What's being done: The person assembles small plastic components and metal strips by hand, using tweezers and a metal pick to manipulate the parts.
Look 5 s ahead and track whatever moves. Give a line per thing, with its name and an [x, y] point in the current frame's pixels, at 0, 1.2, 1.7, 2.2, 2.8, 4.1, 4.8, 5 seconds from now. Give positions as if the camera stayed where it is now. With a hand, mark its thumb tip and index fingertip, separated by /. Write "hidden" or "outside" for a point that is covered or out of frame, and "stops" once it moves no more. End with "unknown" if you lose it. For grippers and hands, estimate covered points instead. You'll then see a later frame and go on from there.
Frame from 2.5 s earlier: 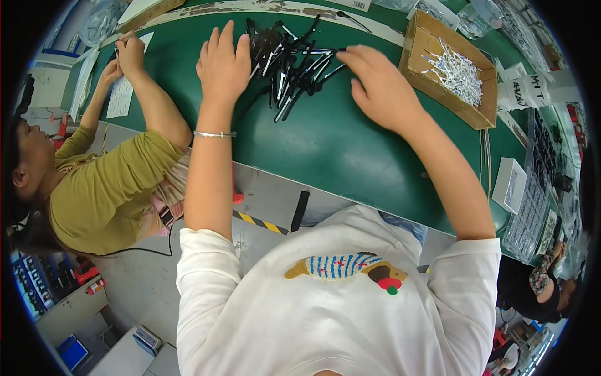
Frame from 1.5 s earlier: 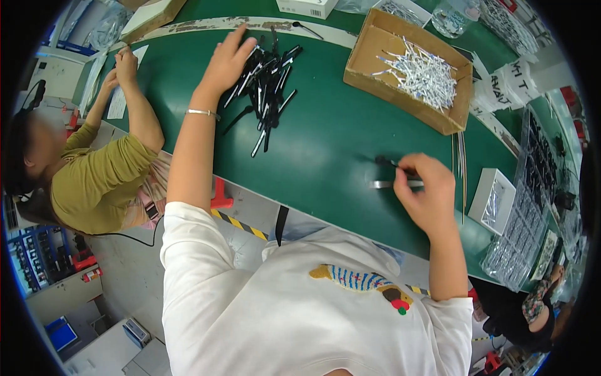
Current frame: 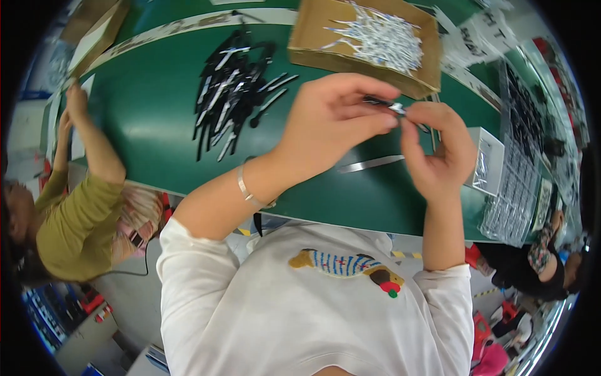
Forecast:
black plastic eyeglass temple tip: [394, 108] [388, 138] [388, 141] [390, 133] [374, 183] [366, 115] [378, 120] [385, 112]
white adhesive backing strip: [397, 109] hidden [394, 141] [418, 152] hidden hidden hidden hidden
small white box of metal strips: [483, 162] [483, 162] [483, 162] [483, 162] [484, 159] [438, 136] [446, 124] [446, 124]
left hand: [386, 120]/[393, 92] [374, 146]/[386, 132] [372, 144]/[390, 134] [378, 141]/[382, 126] [368, 186]/[376, 179] [358, 111]/[354, 102] [367, 120]/[367, 107] [374, 113]/[372, 103]
right hand: [408, 122]/[413, 116] [400, 141]/[405, 132] [411, 148]/[412, 138] [420, 151]/[430, 148] [492, 155]/[499, 147] [436, 142]/[444, 136] [462, 122]/[463, 117] [459, 117]/[454, 111]

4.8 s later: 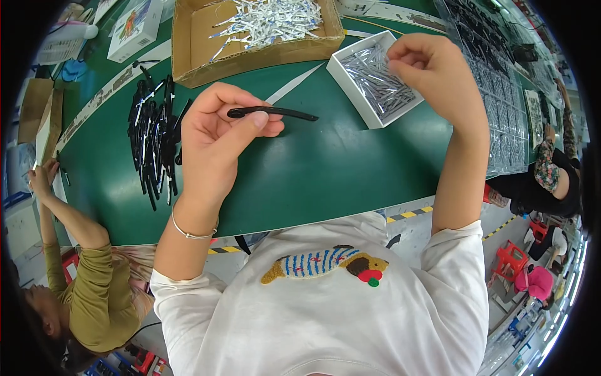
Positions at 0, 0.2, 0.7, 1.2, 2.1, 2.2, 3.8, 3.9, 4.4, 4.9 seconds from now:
black plastic eyeglass temple tip: [272, 111] [273, 98] [257, 80] [272, 97] [281, 117] [282, 117] [284, 128] [282, 130] [266, 112] [294, 120]
thin silver metal strip: hidden [368, 58] [292, 103] [297, 114] [293, 118] [294, 118] [294, 125] [293, 125] [280, 111] [303, 117]
left hand: [260, 116]/[253, 103] [261, 106]/[256, 96] [242, 90]/[242, 79] [258, 113]/[250, 97] [272, 125]/[265, 111] [272, 124]/[265, 110] [279, 141]/[265, 131] [282, 141]/[265, 130] [246, 122]/[235, 113] [284, 145]/[286, 123]
right hand: [393, 63]/[393, 56] [371, 58]/[365, 54] [317, 112]/[306, 99] [314, 119]/[309, 105] [323, 137]/[305, 112] [324, 137]/[307, 111] [324, 127]/[318, 108] [320, 128]/[313, 110] [316, 119]/[306, 98] [327, 109]/[325, 90]

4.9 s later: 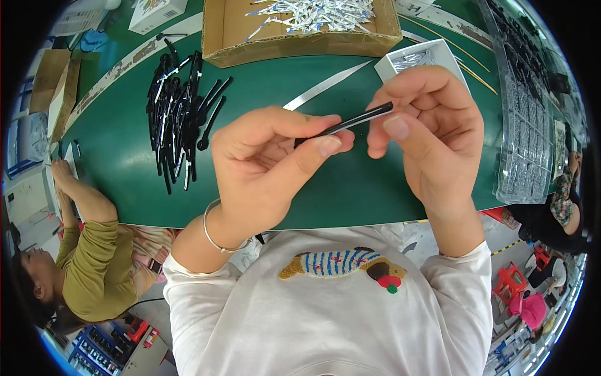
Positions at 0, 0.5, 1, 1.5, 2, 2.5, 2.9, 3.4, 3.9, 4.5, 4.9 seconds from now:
black plastic eyeglass temple tip: [345, 124] [340, 128] [348, 138] [349, 143] [345, 130] [344, 133] [344, 137] [350, 153] [354, 158] stops
left hand: [327, 149]/[334, 126] [326, 151]/[321, 128] [337, 155]/[330, 142] [337, 159]/[333, 146] [332, 150]/[330, 132] [328, 147]/[326, 141] [326, 152]/[325, 146] [344, 178]/[335, 166] [345, 182]/[340, 172] [347, 188]/[341, 177] [351, 186]/[342, 179]
right hand: [384, 119]/[384, 96] [381, 121]/[391, 107] [391, 128]/[401, 110] [393, 113]/[388, 91] [358, 130]/[351, 113] [352, 139]/[345, 121] [351, 139]/[345, 125] [361, 150]/[349, 136] [365, 160]/[360, 143] [368, 157]/[351, 145] [368, 159]/[354, 147]

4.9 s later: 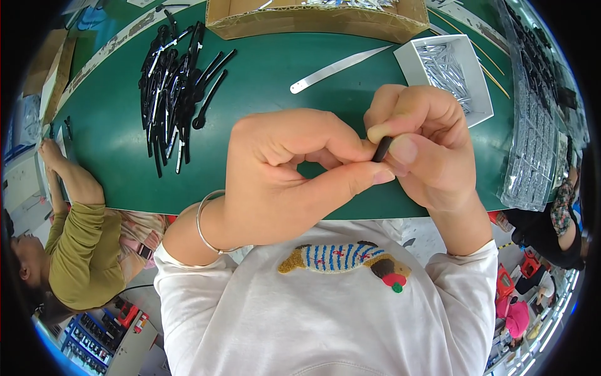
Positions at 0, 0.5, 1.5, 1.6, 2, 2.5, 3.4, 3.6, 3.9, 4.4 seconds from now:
black plastic eyeglass temple tip: [381, 150] [377, 139] [314, 111] [321, 114] [325, 133] [336, 144] [341, 151] stops
metal tweezers: [339, 66] [339, 66] [518, 96] [466, 159] [418, 230] [400, 236] [393, 244] [389, 248] [390, 246] [379, 254]
left hand: [370, 178]/[361, 170] [371, 169]/[367, 152] [285, 117]/[306, 89] [291, 119]/[313, 92] [302, 134]/[316, 107] [311, 150]/[327, 116] [312, 158]/[339, 122] [310, 161]/[337, 124] stops
right hand: [397, 149]/[381, 134] [393, 136]/[375, 122] [496, 78]/[503, 40] [471, 173]/[471, 124] [399, 204]/[408, 217] [386, 207]/[401, 233] [390, 233]/[376, 205] [388, 242]/[363, 208] [404, 246]/[373, 198] [391, 244]/[360, 209]

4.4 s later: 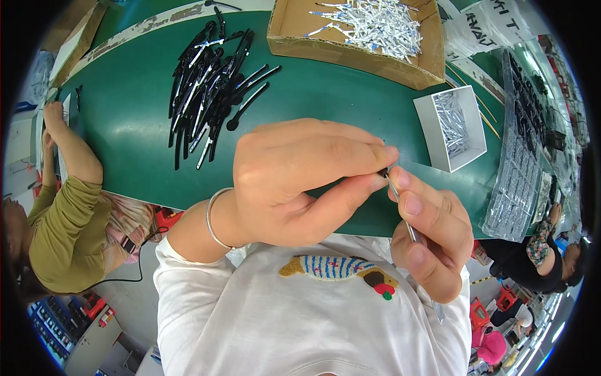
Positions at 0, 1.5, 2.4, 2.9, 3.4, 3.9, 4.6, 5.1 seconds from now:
black plastic eyeglass temple tip: [383, 172] [385, 174] [379, 163] [376, 155] [377, 159] [382, 160] [380, 148] [326, 138]
metal tweezers: [414, 237] [410, 238] [406, 225] [453, 210] [432, 222] [423, 226] [501, 177] [519, 353]
left hand: [356, 174]/[383, 150] [352, 174]/[383, 155] [350, 165]/[378, 145] [347, 153]/[373, 133] [346, 151]/[373, 133] [348, 153]/[379, 136] [362, 147]/[376, 133] [320, 137]/[329, 130]
right hand: [409, 241]/[396, 210] [407, 247]/[398, 209] [408, 224]/[417, 209] [440, 213]/[446, 197] [413, 228]/[432, 213] [414, 215]/[427, 209] [508, 179]/[498, 167] unknown

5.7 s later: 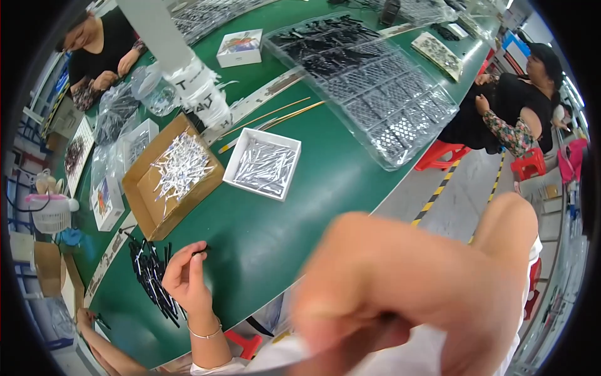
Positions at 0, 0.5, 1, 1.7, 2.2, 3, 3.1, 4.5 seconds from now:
black plastic eyeglass temple tip: [199, 251] [175, 253] [192, 248] [185, 252] [194, 261] [203, 262] [199, 261] [200, 247]
thin silver metal strip: hidden [178, 254] [189, 249] hidden hidden hidden hidden [202, 250]
metal tweezers: [315, 360] [179, 236] [189, 246] [210, 230] [218, 240] [224, 236] [223, 229] hidden
left hand: [197, 256]/[196, 249] [160, 252]/[160, 243] [186, 252]/[181, 246] [190, 256]/[177, 247] [197, 260]/[182, 257] [204, 260]/[197, 256] [201, 261]/[195, 256] [198, 263]/[191, 260]
right hand: [508, 331]/[504, 292] [196, 258]/[199, 239] [207, 255]/[213, 248] [219, 230]/[207, 231] [222, 238]/[211, 233] [228, 236]/[218, 230] [227, 233]/[216, 226] [214, 241]/[200, 235]

